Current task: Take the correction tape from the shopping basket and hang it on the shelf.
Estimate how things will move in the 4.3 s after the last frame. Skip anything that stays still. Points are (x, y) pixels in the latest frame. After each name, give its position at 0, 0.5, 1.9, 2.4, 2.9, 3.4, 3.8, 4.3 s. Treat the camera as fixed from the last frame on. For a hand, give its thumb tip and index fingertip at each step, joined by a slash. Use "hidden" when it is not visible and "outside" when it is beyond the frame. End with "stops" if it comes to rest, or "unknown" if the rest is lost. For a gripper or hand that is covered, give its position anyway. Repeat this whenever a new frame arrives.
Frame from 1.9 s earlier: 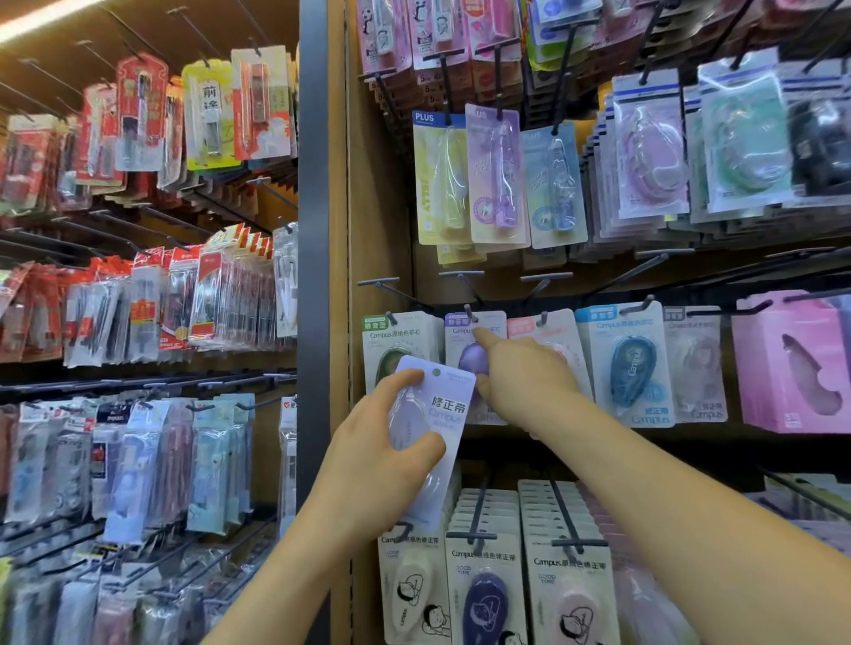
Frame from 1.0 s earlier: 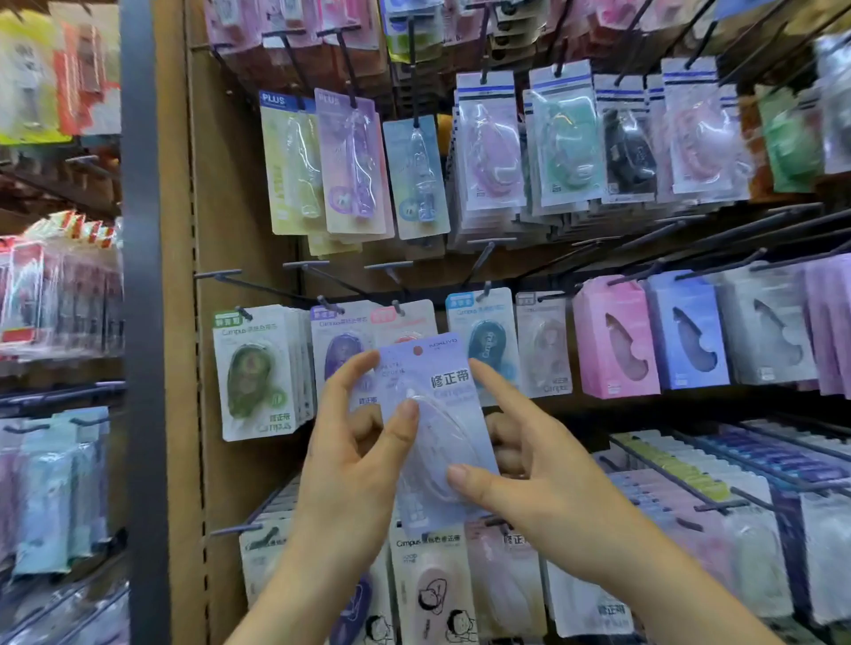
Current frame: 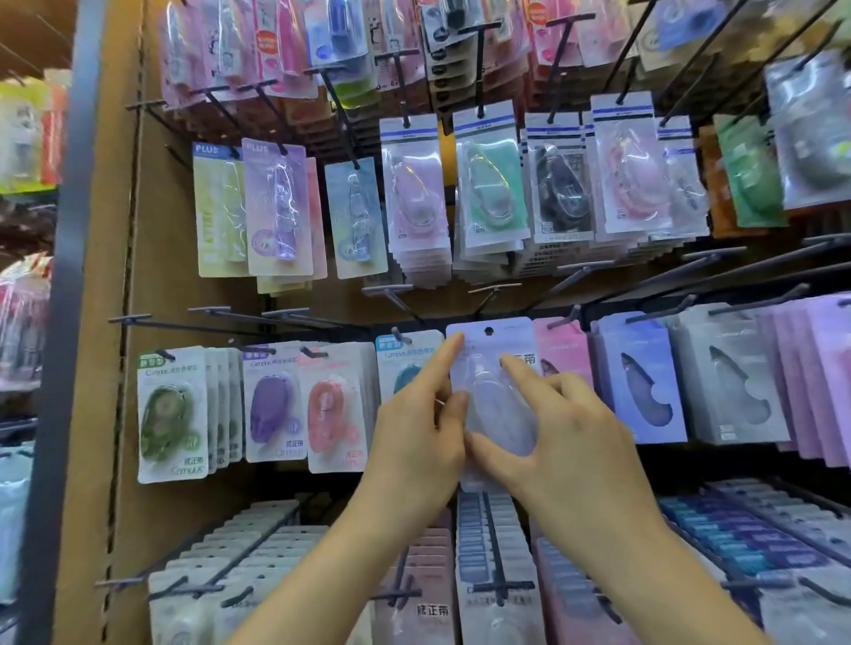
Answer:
lavender correction tape pack: (497, 403) (496, 405) (481, 393) (490, 387) (483, 411) (430, 379) (423, 405) (387, 452)
left hand: (458, 391)/(463, 327) (449, 417)/(460, 360) (397, 452)/(417, 392) (456, 394)/(476, 380) (443, 406)/(452, 377) (425, 391)/(425, 361) (394, 396)/(403, 376) (349, 440)/(367, 420)
right hand: (461, 430)/(495, 339) (477, 424)/(501, 363) (459, 405)/(488, 377) (483, 396)/(504, 357) (550, 367)/(539, 354) (571, 381)/(549, 360) (511, 396)/(497, 364) (435, 390)/(481, 368)

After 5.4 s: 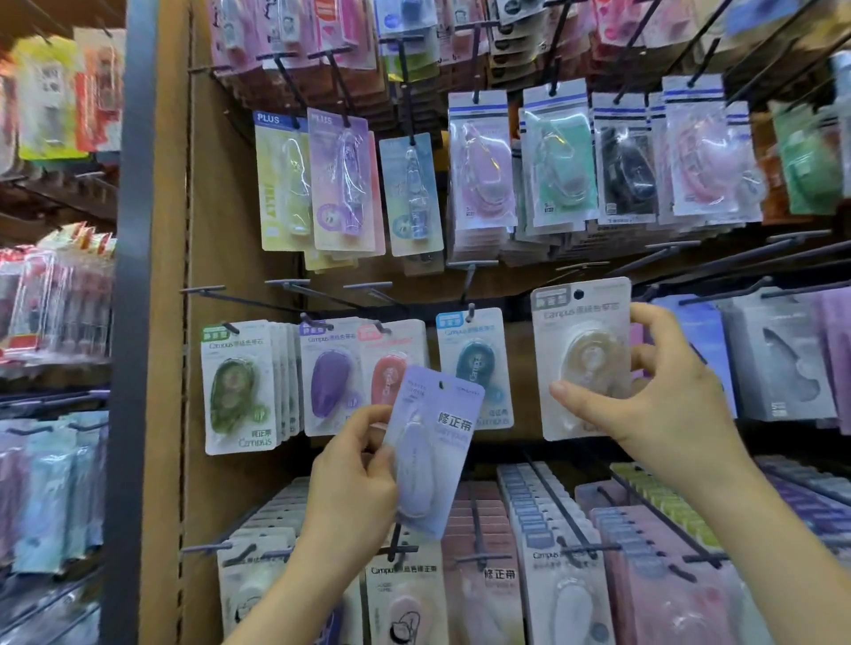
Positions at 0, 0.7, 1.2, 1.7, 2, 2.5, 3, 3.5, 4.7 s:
lavender correction tape pack: (429, 450) (379, 453) (402, 455) (503, 413) (588, 376) (569, 373) (575, 372) (577, 370) (570, 388)
beige correction tape pack: (584, 359) (479, 370) (473, 370) stops
left hand: (383, 448)/(407, 421) (327, 464)/(357, 401) (358, 452)/(381, 401) (459, 418)/(464, 374) (548, 446)/(554, 382) (544, 421)/(545, 359) (545, 410)/(541, 350) (568, 398)/(553, 327) (575, 300)/(571, 290)
right hand: (547, 392)/(600, 318) (447, 368)/(480, 334) (446, 369)/(502, 340) (487, 422)/(527, 309) (586, 382)/(606, 304) (571, 369)/(591, 292) (568, 347)/(585, 285) (580, 335)/(590, 291) (574, 365)/(591, 307)

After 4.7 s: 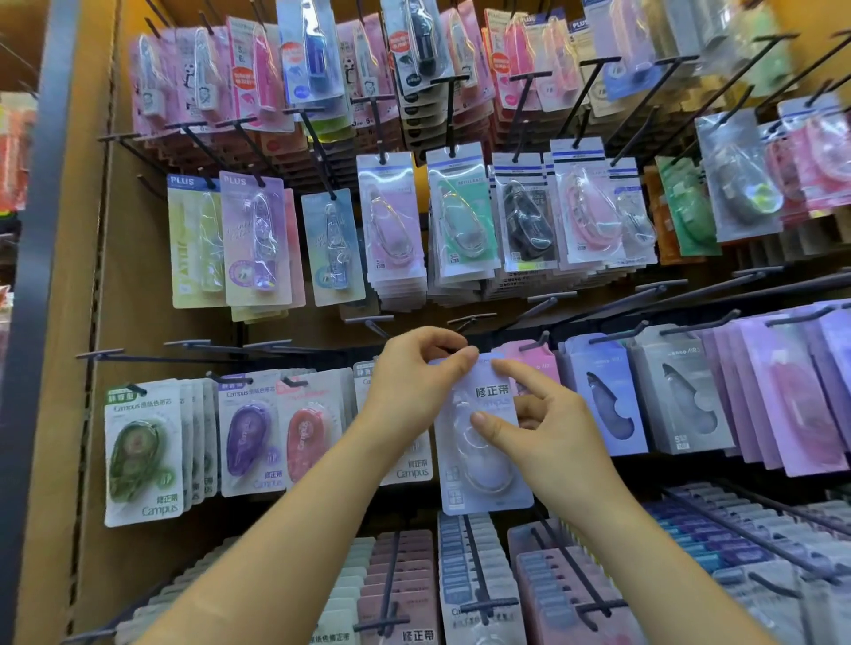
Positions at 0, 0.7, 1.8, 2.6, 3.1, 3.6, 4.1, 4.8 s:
lavender correction tape pack: (480, 434) (468, 423) (463, 407) stops
left hand: (474, 348)/(471, 339) (453, 453)/(448, 375) (367, 498)/(391, 439) outside unknown
right hand: (472, 414)/(489, 355) (448, 423)/(474, 394) (451, 458)/(449, 454) outside unknown

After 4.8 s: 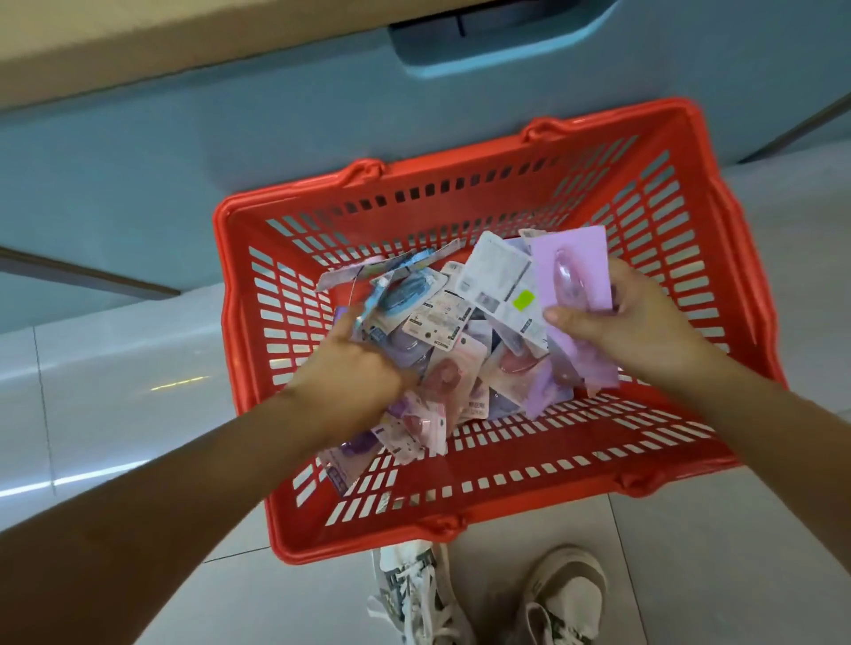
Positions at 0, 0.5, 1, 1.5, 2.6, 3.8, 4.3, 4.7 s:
purple correction tape on white card: (346, 322) (368, 327) (352, 215) (153, 32) hidden hidden hidden hidden
lavender correction tape pack: (403, 352) (372, 391) (441, 339) (735, 170) hidden hidden hidden hidden
pink correction tape on white card: (505, 286) (536, 273) hidden hidden hidden hidden hidden hidden
pink correction tape on white card: hidden (416, 288) (446, 117) outside hidden hidden hidden hidden
long lilac-pink correction tape pack: (576, 306) (635, 310) (668, 319) hidden hidden hidden hidden hidden
left hand: (369, 387)/(398, 376) (368, 341)/(358, 309) (333, 224)/(337, 204) (119, 7)/outside unknown
right hand: (546, 315)/(551, 275) (577, 298)/(642, 166) (541, 232)/(513, 282) outside/(799, 182) unknown

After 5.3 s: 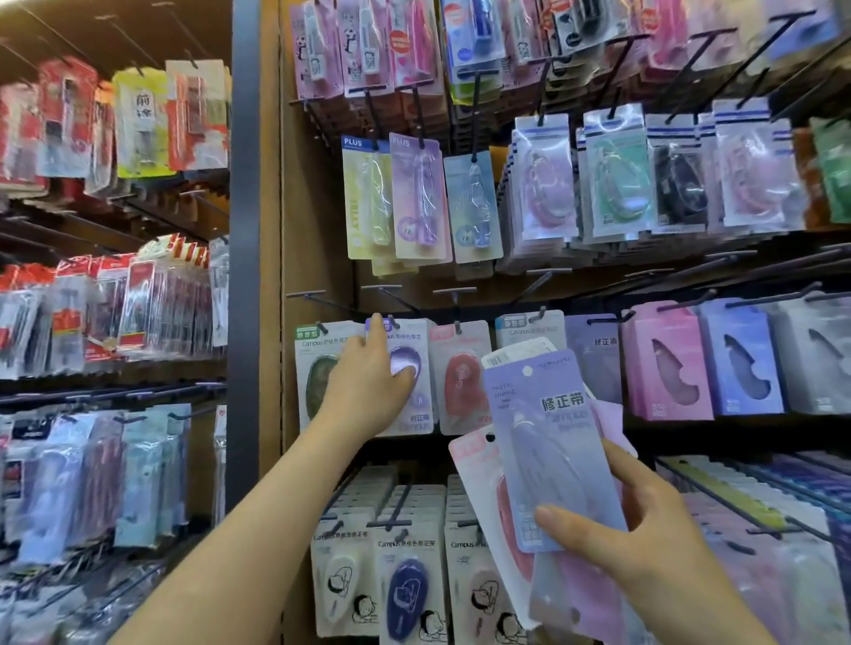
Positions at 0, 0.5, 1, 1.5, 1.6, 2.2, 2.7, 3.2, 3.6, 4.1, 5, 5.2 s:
lavender correction tape pack: (555, 450) (570, 452) (535, 457) (571, 476) (585, 475) (644, 383) (628, 376) (611, 352) stops
pink correction tape on white card: (519, 351) (533, 359) (586, 394) (638, 415) (653, 417) outside outside (836, 432) (787, 434) (784, 475) (800, 496) (743, 518)
pink correction tape on white card: (503, 521) (513, 522) (561, 624) (624, 622) (648, 619) outside outside outside outside outside outside outside
long lilac-pink correction tape pack: (592, 545) (593, 551) (626, 540) (695, 569) (724, 575) outside outside outside outside outside outside outside
left hand: (410, 361)/(373, 309) (420, 348)/(418, 328) (560, 450)/(535, 411) (582, 462)/(568, 437) (586, 460)/(576, 436) (652, 359)/(610, 302) (644, 358)/(598, 310) (642, 374)/(628, 345) (730, 440)/(714, 371) (727, 479)/(785, 479) (805, 546)/(774, 425) (750, 557)/(731, 437)
right hand: (542, 537)/(537, 446) (554, 531)/(555, 448) (577, 494)/(574, 437) (618, 546)/(637, 479) (646, 554)/(658, 481) outside outside outside outside outside outside (839, 508)/outside

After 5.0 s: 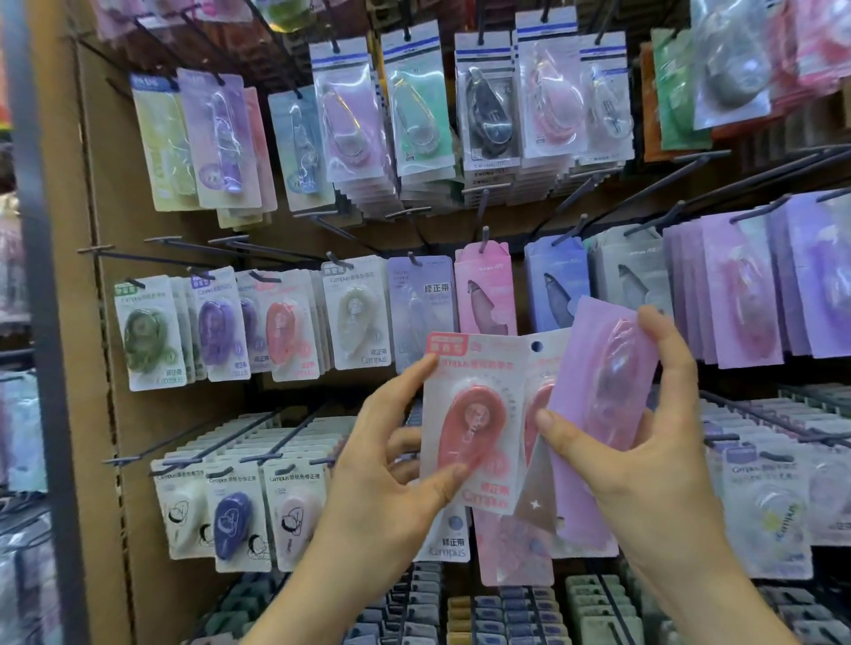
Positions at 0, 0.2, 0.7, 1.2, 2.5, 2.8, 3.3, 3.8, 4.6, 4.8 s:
pink correction tape on white card: (472, 423) (427, 444) (268, 410) (252, 322) (228, 321) (228, 321) (228, 321) (228, 321) (228, 321) hidden
pink correction tape on white card: (543, 419) (489, 421) (307, 418) (277, 386) (266, 395) (253, 416) (232, 420) (234, 430) (232, 358) (251, 336)
long lilac-pink correction tape pack: (594, 419) (544, 426) (348, 413) (313, 388) (299, 389) (300, 400) (333, 414) (291, 427) (327, 370) (294, 394)
left hand: (475, 466)/(446, 358) (434, 478)/(418, 372) (285, 421)/(247, 327) (262, 317)/(225, 257) (240, 351)/(261, 326) (249, 386)/(241, 330) (224, 380)/(230, 346) (229, 399)/(241, 384) (212, 320)/(215, 303) (228, 297)/(221, 254)
right hand: (533, 420)/(636, 305) (483, 432)/(571, 315) (316, 417)/(353, 315) (290, 386)/(322, 297) (259, 381)/(333, 298) (266, 391)/(348, 309) (327, 380)/(350, 324) (256, 455)/(241, 398) (347, 301)/(342, 292) (292, 322)/(293, 320)

